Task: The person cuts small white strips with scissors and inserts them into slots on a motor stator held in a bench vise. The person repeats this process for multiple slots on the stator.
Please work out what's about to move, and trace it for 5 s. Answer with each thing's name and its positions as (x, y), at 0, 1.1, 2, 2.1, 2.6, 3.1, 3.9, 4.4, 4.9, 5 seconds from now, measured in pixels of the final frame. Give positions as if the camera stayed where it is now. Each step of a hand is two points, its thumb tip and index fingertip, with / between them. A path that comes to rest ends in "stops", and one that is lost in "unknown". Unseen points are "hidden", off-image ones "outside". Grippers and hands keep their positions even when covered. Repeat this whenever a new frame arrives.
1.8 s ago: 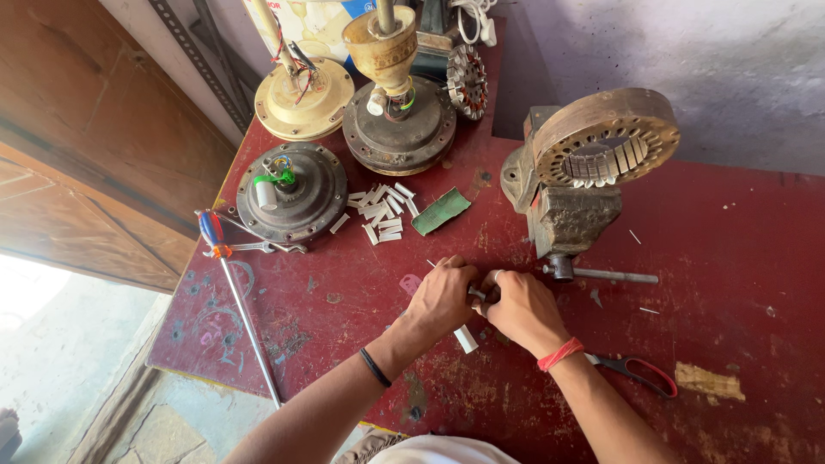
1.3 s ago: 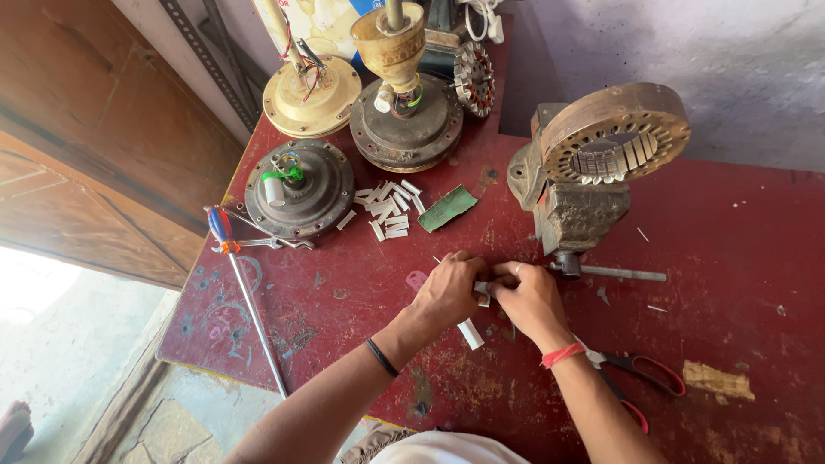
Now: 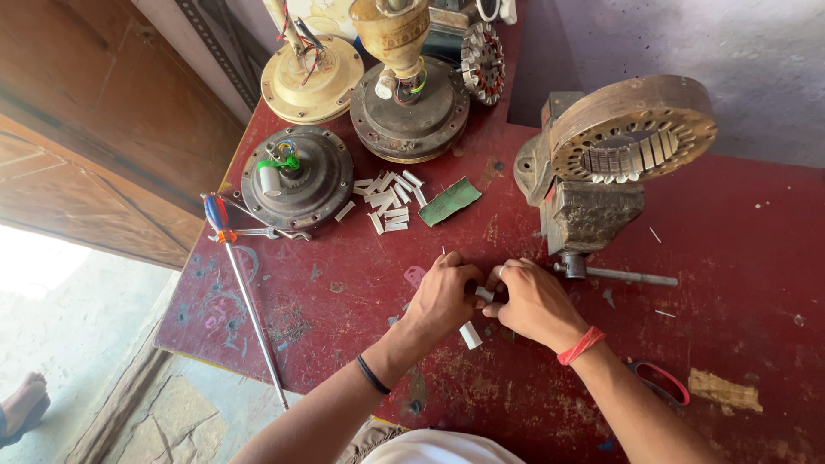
right hand: (487, 314)/(496, 289) (496, 289)/(491, 280) (503, 288)/(495, 287) (507, 288)/(496, 287) (509, 289)/(495, 290) (506, 297)/(500, 295) (497, 295)/(497, 289) (498, 295)/(498, 290) (509, 298)/(501, 291) (510, 298)/(501, 292)

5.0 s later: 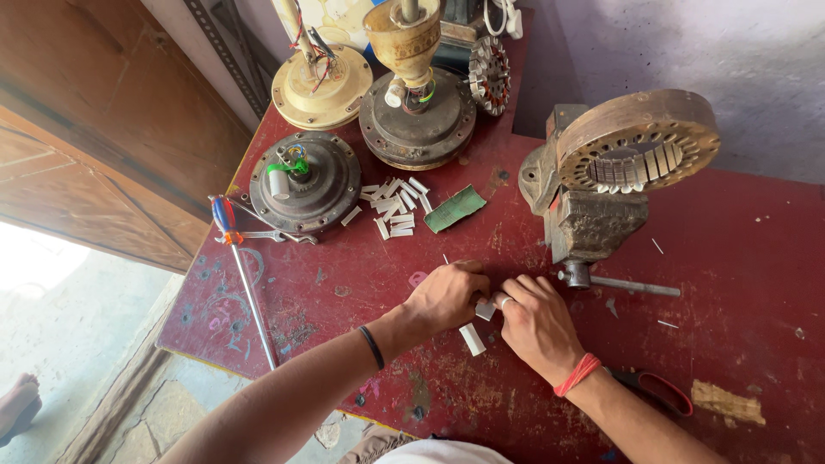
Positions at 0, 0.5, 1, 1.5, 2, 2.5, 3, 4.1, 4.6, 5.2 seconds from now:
small white insulation strip: (485, 308) (487, 308) (486, 314) (490, 313) (515, 281) (529, 285) (527, 284) (523, 294) (537, 313) (535, 317)
left hand: (474, 298)/(480, 296) (473, 302)/(484, 294) (472, 309)/(481, 307) (482, 311)/(488, 297) (517, 264)/(514, 263) (526, 269)/(527, 270) (532, 270)/(528, 270) (522, 278)/(522, 284) (532, 309)/(534, 301) (526, 300)/(533, 305)
right hand: (513, 306)/(504, 299) (513, 311)/(505, 307) (512, 323)/(504, 313) (503, 305)/(503, 298) (535, 276)/(539, 266) (539, 281)/(530, 280) (540, 280)/(532, 277) (544, 298)/(529, 293) (546, 305)/(542, 301) (545, 304)/(536, 309)

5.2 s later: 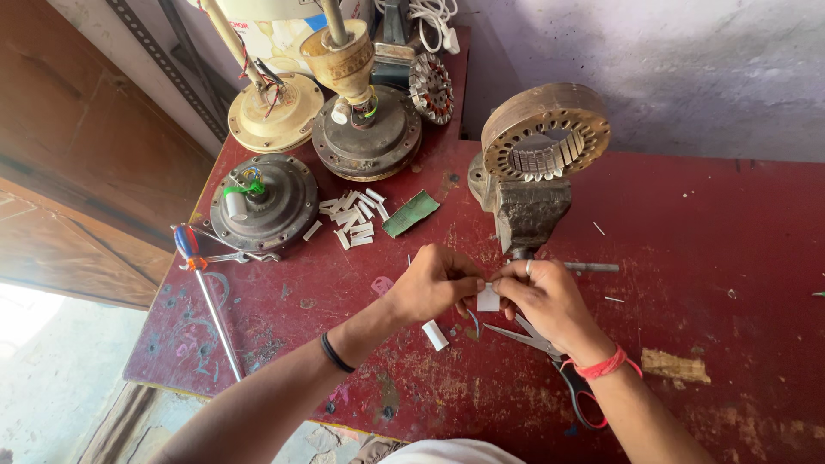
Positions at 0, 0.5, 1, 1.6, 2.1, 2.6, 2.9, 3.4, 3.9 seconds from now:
small white insulation strip: (489, 298) (506, 266) (508, 254) (514, 252) (518, 251) (526, 251) (525, 246) (524, 252) (513, 257)
left hand: (477, 281)/(485, 286) (493, 268)/(503, 262) (493, 269)/(501, 253) (496, 266)/(504, 252) (506, 269)/(510, 253) (519, 259)/(521, 246) (510, 249)/(511, 241) (509, 257)/(514, 254) (509, 258)/(502, 260)
right hand: (497, 285)/(491, 291) (512, 276)/(512, 258) (524, 276)/(526, 252) (531, 266)/(529, 256) (540, 267)/(539, 257) (548, 265)/(551, 253) (541, 262)/(565, 241) (529, 267)/(532, 238) (522, 263)/(518, 253)

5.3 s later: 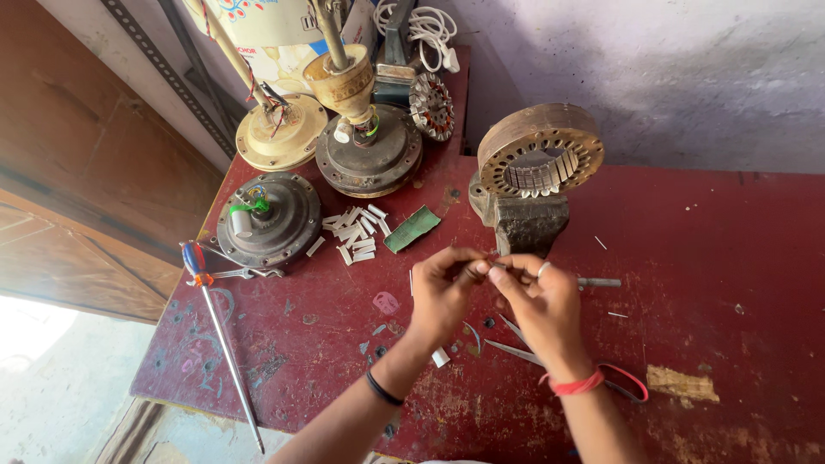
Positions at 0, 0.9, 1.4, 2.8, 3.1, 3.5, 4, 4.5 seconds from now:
small white insulation strip: (491, 264) (522, 199) (518, 193) (522, 193) (522, 193) (520, 191) stops
left hand: (486, 263)/(489, 256) (451, 240)/(446, 237) (448, 241)/(446, 236) (451, 245)/(448, 244) stops
right hand: (498, 274)/(495, 264) (513, 204)/(529, 199) (520, 197)/(525, 200) (517, 194)/(522, 196) stops

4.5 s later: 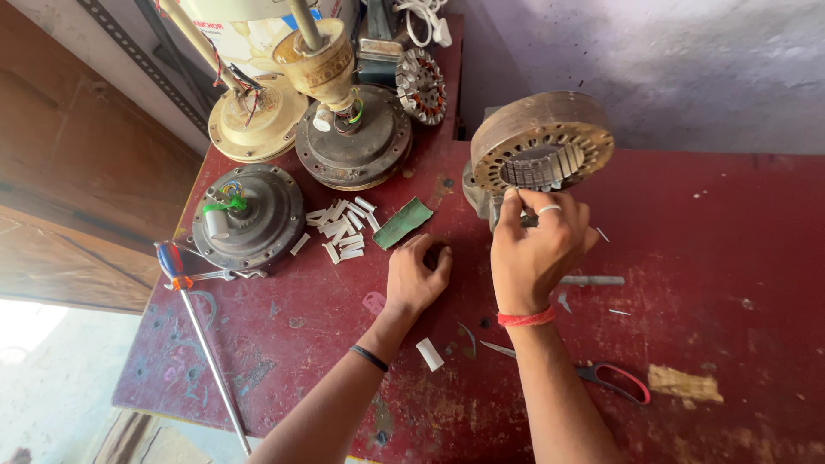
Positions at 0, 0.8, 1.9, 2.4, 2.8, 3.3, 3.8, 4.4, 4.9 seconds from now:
small white insulation strip: (512, 189) (511, 246) (501, 290) (509, 269) (505, 245) (525, 201) (521, 190) (516, 188) (516, 185)
left hand: (447, 250)/(445, 244) (508, 267)/(511, 265) (490, 292)/(475, 307) (497, 264)/(486, 290) (491, 236)/(498, 259) (457, 222)/(454, 243) (461, 239)/(454, 244) stops
right hand: (512, 195)/(517, 196) (527, 265)/(519, 251) (514, 296)/(516, 309) (520, 270)/(522, 290) (519, 249)/(512, 246) (525, 204)/(529, 200) (522, 193)/(528, 192) (517, 191)/(523, 185) (515, 190)/(527, 182)

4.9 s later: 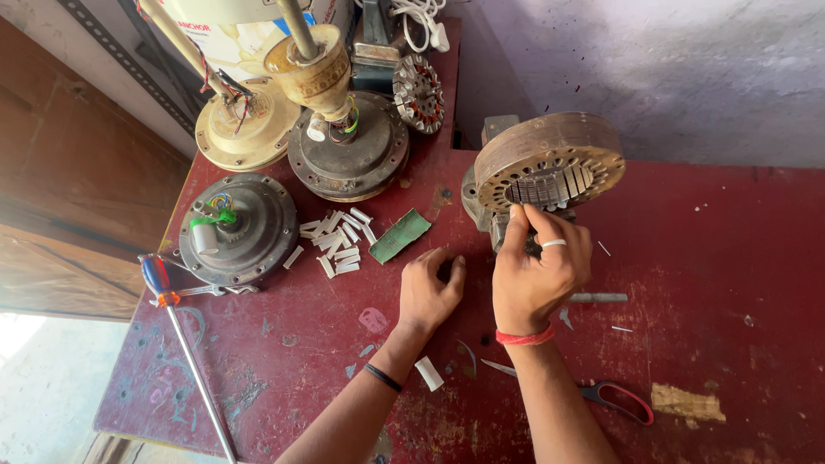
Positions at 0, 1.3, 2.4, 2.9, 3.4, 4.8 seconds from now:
small white insulation strip: (429, 374) (429, 374) (429, 374) (429, 374) (429, 374) (427, 352)
left hand: (461, 260)/(452, 262) (462, 258)/(453, 260) (460, 259)/(450, 264) (462, 261)/(452, 263) (458, 259)/(448, 259) (427, 374)/(426, 355)
right hand: (517, 210)/(529, 202) (520, 213)/(524, 184) (516, 208)/(524, 206) (514, 216)/(522, 224) (642, 244)/(639, 206) (458, 395)/(455, 362)

